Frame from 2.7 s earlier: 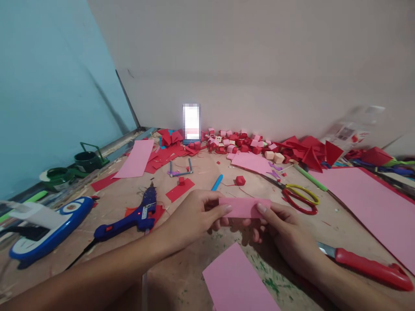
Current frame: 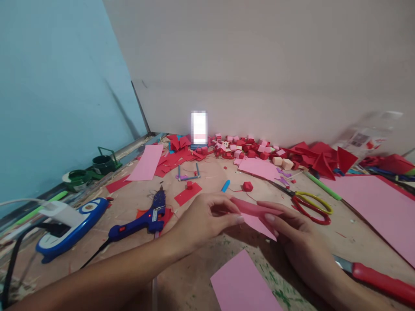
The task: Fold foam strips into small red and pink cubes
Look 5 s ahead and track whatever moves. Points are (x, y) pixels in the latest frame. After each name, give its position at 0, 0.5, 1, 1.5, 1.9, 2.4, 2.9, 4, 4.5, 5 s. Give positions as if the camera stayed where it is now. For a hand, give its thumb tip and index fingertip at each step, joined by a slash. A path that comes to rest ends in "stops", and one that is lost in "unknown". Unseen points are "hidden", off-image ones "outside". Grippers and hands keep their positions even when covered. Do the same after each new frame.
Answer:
small pink foam strip: (257, 217) (253, 211) (252, 210) (249, 206) (251, 216) (252, 210) (254, 212) (250, 210) (252, 214) (251, 218)
left hand: (245, 219)/(243, 222) (241, 211)/(240, 216) (239, 212)/(243, 213) (241, 210)/(236, 207) (240, 211)/(230, 189) (242, 208)/(241, 222) (248, 214)/(249, 223) (246, 218)/(242, 230) (248, 213)/(244, 209) (244, 212)/(247, 204)
right hand: (262, 212)/(254, 201) (255, 221)/(248, 201) (258, 219)/(250, 204) (253, 225)/(245, 207) (256, 219)/(249, 217) (255, 219)/(248, 226) (253, 222)/(245, 228) (255, 222)/(243, 227) (258, 215)/(247, 219) (258, 220)/(246, 208)

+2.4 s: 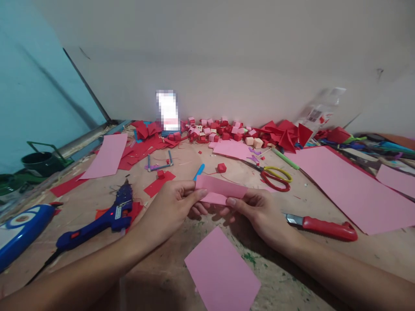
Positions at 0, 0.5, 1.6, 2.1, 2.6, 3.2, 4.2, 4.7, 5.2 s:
small pink foam strip: (220, 191) (222, 193) (219, 191) (221, 195) (220, 199) (219, 201) stops
left hand: (211, 190)/(212, 204) (216, 196)/(218, 204) (215, 199)/(213, 211) (216, 194)/(215, 191) (213, 194)/(218, 186) (215, 193)/(215, 188) (215, 195)/(214, 198) (218, 196)/(216, 200) (213, 192)/(213, 202)
right hand: (221, 199)/(218, 206) (220, 203)/(215, 209) (222, 202)/(213, 209) (225, 195)/(217, 200) (226, 199)/(216, 190) (225, 195)/(214, 194) (222, 195)/(222, 206) stops

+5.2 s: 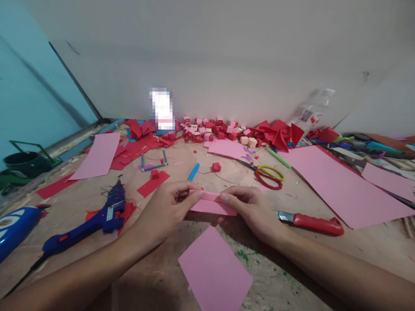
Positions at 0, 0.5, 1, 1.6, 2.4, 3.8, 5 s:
left hand: (207, 191)/(207, 201) (211, 196)/(205, 216) (212, 200)/(212, 210) (212, 200)/(216, 200) (208, 199)/(215, 197) (209, 199)/(209, 208) (211, 201)/(215, 209)
right hand: (216, 194)/(216, 208) (214, 197)/(218, 216) (213, 202)/(214, 210) (214, 204)/(205, 202) (219, 198)/(210, 191) (211, 202)/(208, 206) (212, 210)/(208, 211)

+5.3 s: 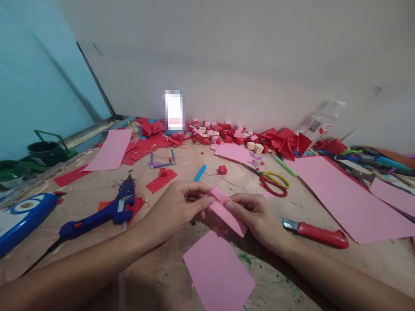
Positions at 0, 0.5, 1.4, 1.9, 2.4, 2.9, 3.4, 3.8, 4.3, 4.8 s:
small pink foam strip: (227, 212) (228, 214) (219, 206) (216, 202) (221, 190) (221, 192) (222, 194) (222, 194) (228, 200) (223, 200)
left hand: (217, 198)/(218, 202) (222, 202)/(219, 213) (220, 204)/(214, 217) (219, 190)/(213, 203) (214, 190)/(212, 190) (210, 192)/(215, 198) (211, 195)/(215, 197) (210, 196)/(215, 204) (220, 208)/(221, 219) (220, 197)/(216, 204)
right hand: (223, 202)/(216, 213) (220, 203)/(219, 212) (219, 204)/(222, 216) (216, 210)/(222, 220) (225, 204)/(225, 214) (227, 196)/(224, 207) (226, 198)/(223, 212) (225, 199)/(224, 212) (219, 207)/(221, 218) (222, 203)/(219, 222)

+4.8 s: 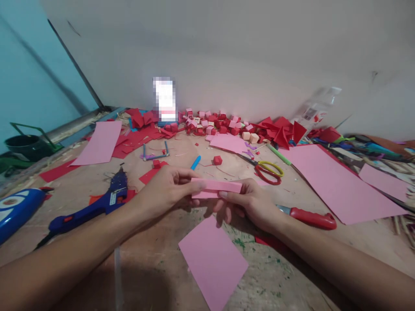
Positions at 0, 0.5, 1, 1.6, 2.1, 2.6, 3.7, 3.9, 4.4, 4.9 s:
small pink foam strip: (217, 189) (215, 189) (214, 190) (214, 194) (212, 190) (214, 201) (216, 188) (213, 186) (212, 191) (209, 194)
left hand: (213, 186)/(210, 194) (212, 185)/(209, 189) (211, 186)/(205, 197) (207, 185)/(202, 197) (203, 178)/(198, 195) (210, 188)/(204, 206) (209, 182)/(210, 188) (209, 187)/(211, 182) (211, 191)/(208, 203) (217, 194)/(214, 205)
right hand: (215, 192)/(213, 210) (219, 184)/(213, 195) (218, 186)/(215, 196) (218, 186)/(219, 195) (220, 185)/(220, 198) (216, 193)/(215, 201) (223, 187)/(217, 183) (220, 188)/(214, 182) (216, 190)/(213, 198) (213, 192)/(213, 202)

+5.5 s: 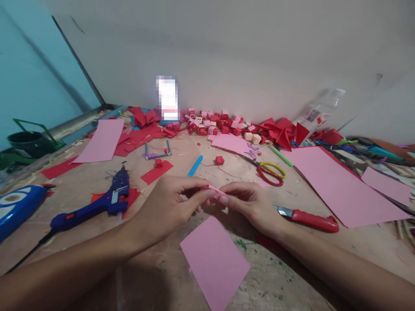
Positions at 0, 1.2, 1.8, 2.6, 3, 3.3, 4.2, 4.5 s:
small pink foam strip: (215, 190) (214, 188) (210, 190) (218, 192) (221, 191) (224, 187) (221, 184) (217, 174)
left hand: (216, 192)/(221, 202) (207, 179)/(200, 201) (215, 192)/(203, 206) (212, 183)/(215, 194) (213, 191)/(215, 186) (214, 194)/(214, 199) (212, 184)/(213, 189) (212, 177)/(210, 180)
right hand: (217, 197)/(213, 200) (221, 191)/(218, 213) (216, 197)/(224, 212) (222, 199)/(214, 195) (225, 187)/(220, 205) (230, 182)/(222, 201) (225, 191)/(222, 177) (229, 190)/(234, 182)

